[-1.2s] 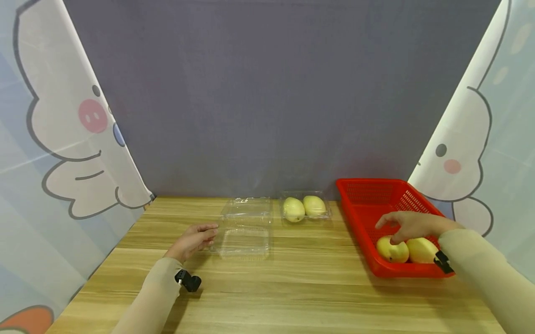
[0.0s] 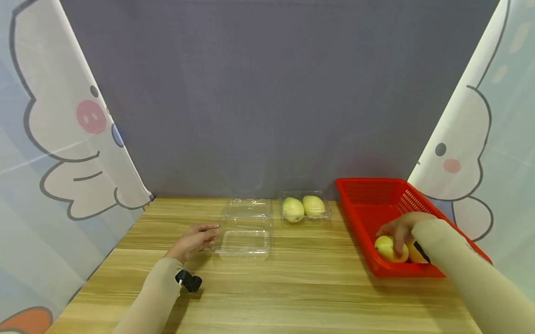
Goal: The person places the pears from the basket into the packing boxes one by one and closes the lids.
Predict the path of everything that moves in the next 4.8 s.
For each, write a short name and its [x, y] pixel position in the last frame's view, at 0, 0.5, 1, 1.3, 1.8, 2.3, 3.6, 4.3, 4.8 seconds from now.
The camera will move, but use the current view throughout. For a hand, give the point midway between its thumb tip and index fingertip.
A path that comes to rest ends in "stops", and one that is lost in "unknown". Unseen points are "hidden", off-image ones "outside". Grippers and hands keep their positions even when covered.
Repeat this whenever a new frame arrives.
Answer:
yellow pear: [391, 249] [389, 248] [389, 248] [389, 246] [389, 240] [390, 230] [362, 212] [339, 213] [321, 213]
right hand: [394, 251] [386, 250] [387, 249] [387, 247] [387, 243] [386, 233] [357, 214] [335, 213] [317, 214]

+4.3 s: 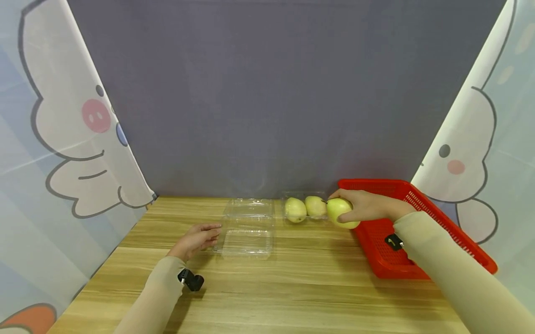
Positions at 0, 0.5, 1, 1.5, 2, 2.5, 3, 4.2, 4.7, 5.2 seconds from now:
yellow pear: [342, 213] [324, 213] [301, 214] [284, 221] [265, 224] [249, 225] [238, 229] [236, 235] stops
right hand: [338, 214] [320, 214] [293, 213] [276, 219] [257, 220] [242, 221] [232, 223] [230, 230] stops

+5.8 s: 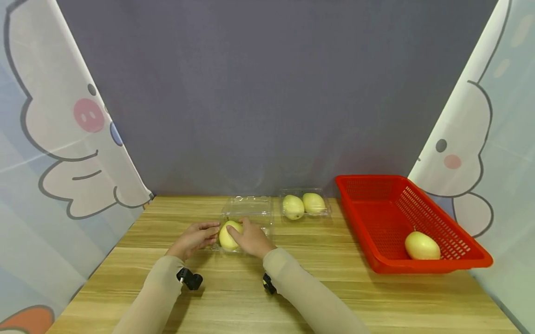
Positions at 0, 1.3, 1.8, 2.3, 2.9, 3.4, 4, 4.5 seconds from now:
right hand: [230, 227] [231, 223] [236, 224] [255, 217] [290, 208] [315, 204] [359, 204] [385, 214]

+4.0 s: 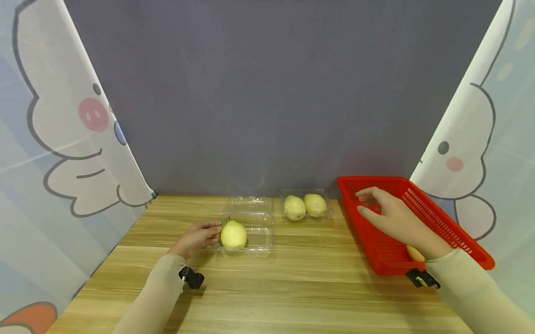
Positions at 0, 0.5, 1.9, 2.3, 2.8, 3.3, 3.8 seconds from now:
right hand: [361, 205] [386, 216] unknown

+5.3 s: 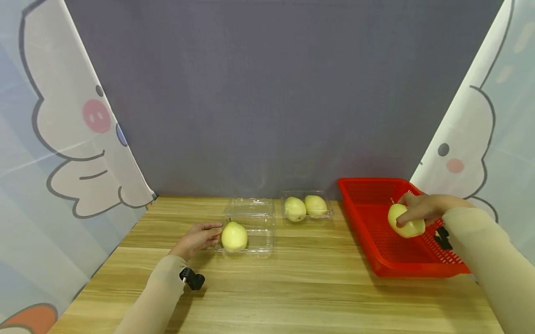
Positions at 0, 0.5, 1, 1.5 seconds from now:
yellow pear: hidden [388, 213] [367, 209] [340, 209]

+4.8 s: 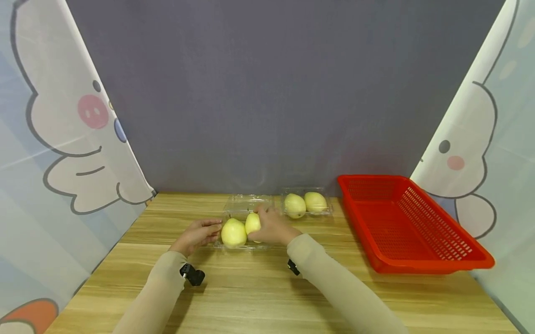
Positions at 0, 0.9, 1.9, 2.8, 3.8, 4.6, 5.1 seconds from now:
left hand: [217, 228] [217, 228] [217, 228] [218, 228] [218, 215] [222, 213] [223, 212]
right hand: [250, 227] [250, 232] [269, 221] [273, 226] stops

